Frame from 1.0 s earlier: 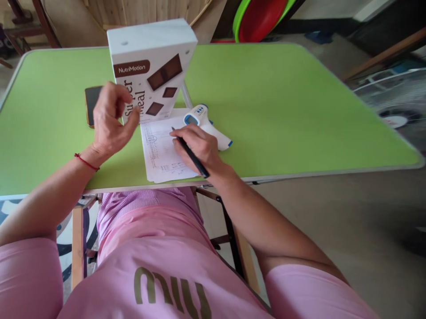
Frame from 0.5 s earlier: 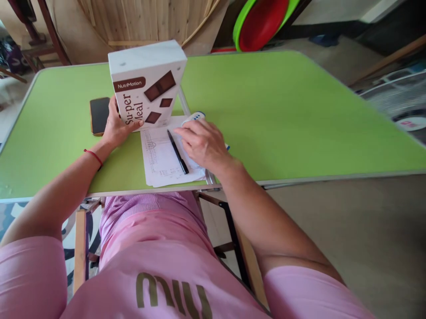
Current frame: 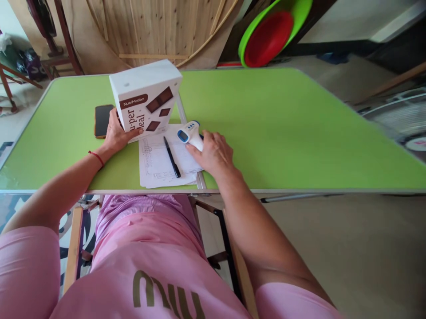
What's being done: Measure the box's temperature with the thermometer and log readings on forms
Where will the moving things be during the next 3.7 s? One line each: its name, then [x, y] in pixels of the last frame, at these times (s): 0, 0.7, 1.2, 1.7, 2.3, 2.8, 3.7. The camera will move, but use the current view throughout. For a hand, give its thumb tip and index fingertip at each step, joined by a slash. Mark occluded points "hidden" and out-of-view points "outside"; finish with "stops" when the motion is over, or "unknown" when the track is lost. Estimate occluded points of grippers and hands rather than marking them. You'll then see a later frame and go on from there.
white NutriMotion Super Meal box: [146, 101] [138, 156] [139, 156] [138, 156] [137, 155] stops
white and blue infrared thermometer: [193, 136] [194, 129] [169, 212] [161, 212] [151, 213] [152, 212] [154, 211]
left hand: [142, 134]/[123, 111] [128, 176]/[121, 157] [128, 182]/[119, 160] [130, 181]/[119, 161] [131, 183]/[119, 161] stops
right hand: [188, 146]/[199, 135] [191, 138]/[197, 129] [153, 238]/[157, 225] unknown

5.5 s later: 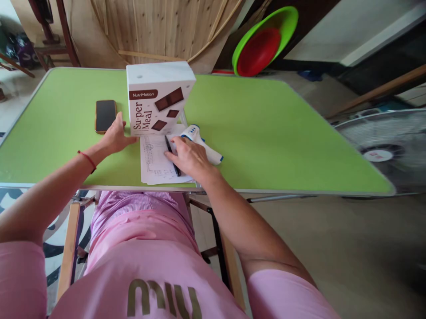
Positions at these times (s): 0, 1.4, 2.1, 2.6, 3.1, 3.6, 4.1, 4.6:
black pen: [172, 156] [189, 162] stops
left hand: [139, 140]/[130, 117] [147, 189]/[157, 170] stops
right hand: [167, 152]/[168, 144] [159, 163]/[161, 166] [159, 164]/[161, 167] [160, 164]/[162, 166] [160, 164]/[162, 166] [161, 163]/[162, 166] stops

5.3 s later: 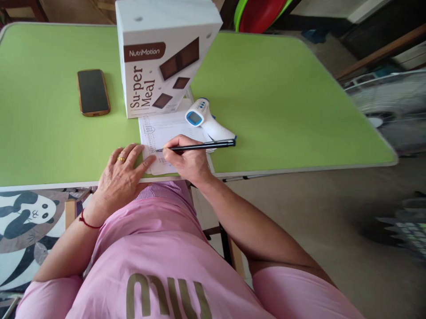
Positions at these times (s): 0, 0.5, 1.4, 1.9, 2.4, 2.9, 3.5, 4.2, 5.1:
white NutriMotion Super Meal box: [164, 61] [164, 61] [164, 61] [164, 61] [160, 51] [129, 129] [136, 132] stops
white and blue infrared thermometer: [208, 121] [208, 121] [208, 121] [196, 118] [195, 118] [197, 115] [168, 203] [158, 201] [158, 202]
black pen: [197, 146] [197, 146] [176, 144] [167, 146] stops
left hand: [148, 180]/[154, 157] [148, 180]/[154, 158] [144, 180]/[149, 158] [131, 125]/[115, 107] [141, 97]/[125, 66] [115, 149]/[110, 130] [120, 165]/[107, 141] stops
right hand: [163, 150]/[165, 154] [164, 149]/[165, 153] [174, 129]/[161, 133] [192, 128]/[200, 116] [190, 126]/[199, 118] [192, 125]/[198, 121] [141, 231]/[155, 219] [136, 224]/[145, 225] [135, 226]/[144, 223]

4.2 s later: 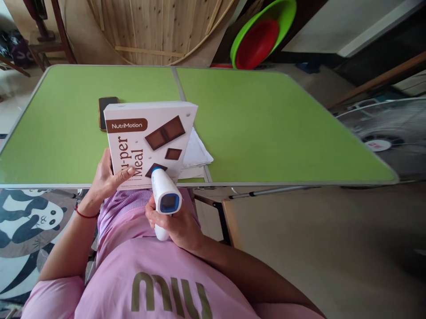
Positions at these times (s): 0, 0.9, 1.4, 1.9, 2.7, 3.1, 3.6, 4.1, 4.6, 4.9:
white NutriMotion Super Meal box: [149, 145] [149, 145] [146, 144] [143, 92] [171, 102] stops
white and blue infrared thermometer: [165, 197] [165, 197] hidden hidden [210, 147] [194, 136] [201, 141] stops
black pen: [172, 158] [172, 158] [172, 158] [172, 158] [172, 158] [172, 158] [177, 153] [196, 161] [196, 163] [193, 164]
left hand: [136, 168]/[126, 151] [135, 169]/[125, 151] [136, 166]/[127, 149] [139, 131]/[130, 116] unknown

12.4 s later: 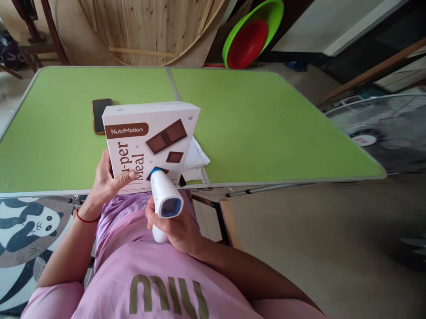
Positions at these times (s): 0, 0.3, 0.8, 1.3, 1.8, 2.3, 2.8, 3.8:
white NutriMotion Super Meal box: [150, 147] [150, 147] [149, 147] [139, 139] [157, 109] [164, 103] stops
white and blue infrared thermometer: [165, 199] [165, 199] [164, 199] [199, 187] [193, 147] [191, 141] [200, 144] [200, 144]
black pen: [182, 180] [182, 180] [182, 180] [182, 180] [182, 180] [182, 180] [178, 155] [185, 165]
left hand: [137, 173]/[124, 155] [138, 172]/[124, 154] [137, 172]/[124, 153] [128, 162]/[120, 144] [146, 129]/[135, 110] [138, 146]/[126, 133] [160, 191]/[154, 169] [157, 191]/[155, 170]
right hand: [146, 219]/[157, 222] [147, 218]/[159, 220] [144, 223]/[153, 215] [174, 197]/[178, 197] [189, 158]/[194, 149] [181, 151]/[184, 144] [176, 153]/[168, 144] [162, 166]/[163, 168]

